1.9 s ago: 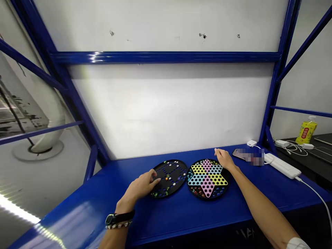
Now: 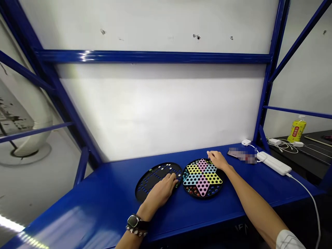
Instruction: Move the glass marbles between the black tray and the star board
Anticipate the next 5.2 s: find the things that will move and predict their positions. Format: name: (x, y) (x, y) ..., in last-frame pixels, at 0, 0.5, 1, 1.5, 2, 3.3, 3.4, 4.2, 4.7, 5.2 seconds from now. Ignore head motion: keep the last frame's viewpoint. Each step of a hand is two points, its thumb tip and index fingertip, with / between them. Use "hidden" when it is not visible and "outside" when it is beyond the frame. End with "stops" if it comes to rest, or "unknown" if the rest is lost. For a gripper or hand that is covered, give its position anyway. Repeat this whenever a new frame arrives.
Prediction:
left hand: (176, 179)/(175, 183) (182, 186)/(177, 189) (179, 183)/(176, 194) (167, 167)/(165, 183) (187, 181)/(184, 189) (164, 187)/(162, 187) (164, 187)/(163, 188) (192, 194)/(197, 190) (186, 184)/(188, 184) (186, 185)/(185, 188)
right hand: (208, 151)/(211, 160) (207, 153)/(212, 161) (207, 154)/(213, 160) (190, 160)/(182, 174) (188, 186)/(185, 195) (192, 185)/(188, 191) (192, 185)/(188, 191) unknown

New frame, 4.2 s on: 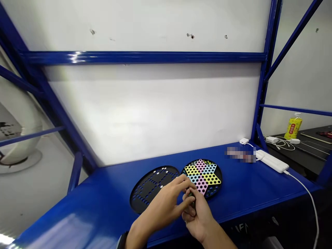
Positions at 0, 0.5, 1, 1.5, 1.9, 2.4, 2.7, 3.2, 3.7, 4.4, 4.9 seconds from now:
round black tray with printed underside: (154, 188) (154, 188) (154, 188) (154, 188) (154, 188) (154, 188) (154, 188) (155, 186) (150, 166) (201, 181) (200, 179)
left hand: (190, 197)/(195, 192) (184, 187)/(186, 187) (183, 188)/(183, 191) (181, 187)/(181, 190) (243, 213)/(236, 192) (236, 194)/(238, 193) (219, 173)/(220, 173) (173, 201)/(169, 200) (132, 169)/(128, 179) (183, 163)/(184, 168) (183, 170)/(184, 168)

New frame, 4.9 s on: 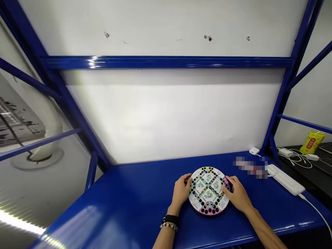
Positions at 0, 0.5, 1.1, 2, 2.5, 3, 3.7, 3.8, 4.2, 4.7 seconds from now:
round black tray with printed underside: (209, 190) (210, 200) (211, 201) (205, 201) (164, 186) (165, 189) stops
left hand: (191, 178)/(192, 175) (196, 183)/(196, 178) (204, 197)/(200, 179) (186, 181)/(186, 181) (165, 203)/(164, 201) (193, 195)/(192, 187) (192, 193)/(193, 193) (192, 194)/(193, 196) (193, 192)/(192, 197) (193, 188)/(189, 198)
right hand: (223, 186)/(224, 177) (223, 191)/(223, 179) (218, 204)/(220, 181) (238, 182)/(231, 175) (235, 184)/(228, 180) (230, 187)/(227, 183) (229, 188)/(227, 186) stops

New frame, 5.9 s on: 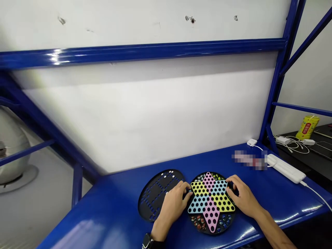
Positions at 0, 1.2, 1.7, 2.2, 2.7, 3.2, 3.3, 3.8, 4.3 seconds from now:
left hand: (188, 191)/(188, 190) (205, 176)/(204, 178) (204, 175)/(202, 181) (202, 171)/(199, 181) (197, 171)/(193, 181) (191, 177)/(188, 181) (184, 177)/(182, 181) (198, 179)/(200, 179) (197, 177)/(196, 183)

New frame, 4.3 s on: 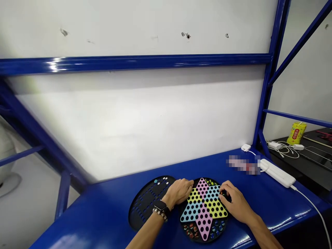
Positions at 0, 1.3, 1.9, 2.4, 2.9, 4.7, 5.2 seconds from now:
left hand: (192, 184)/(191, 190) (198, 236)/(197, 232) (195, 232)/(197, 223) (197, 234)/(201, 228) (199, 233)/(202, 238) (203, 241)/(202, 245) unknown

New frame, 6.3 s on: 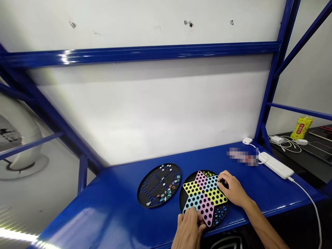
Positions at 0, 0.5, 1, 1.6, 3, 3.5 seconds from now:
left hand: (201, 220)/(200, 224) (163, 184)/(164, 183) (166, 189)/(168, 188) (166, 189)/(170, 191) (165, 188)/(169, 191) (159, 189)/(164, 191)
right hand: (219, 182)/(220, 185) (207, 181)/(205, 174) (204, 174)/(204, 174) (203, 172)/(210, 177) (220, 153)/(225, 159) (169, 170)/(174, 177)

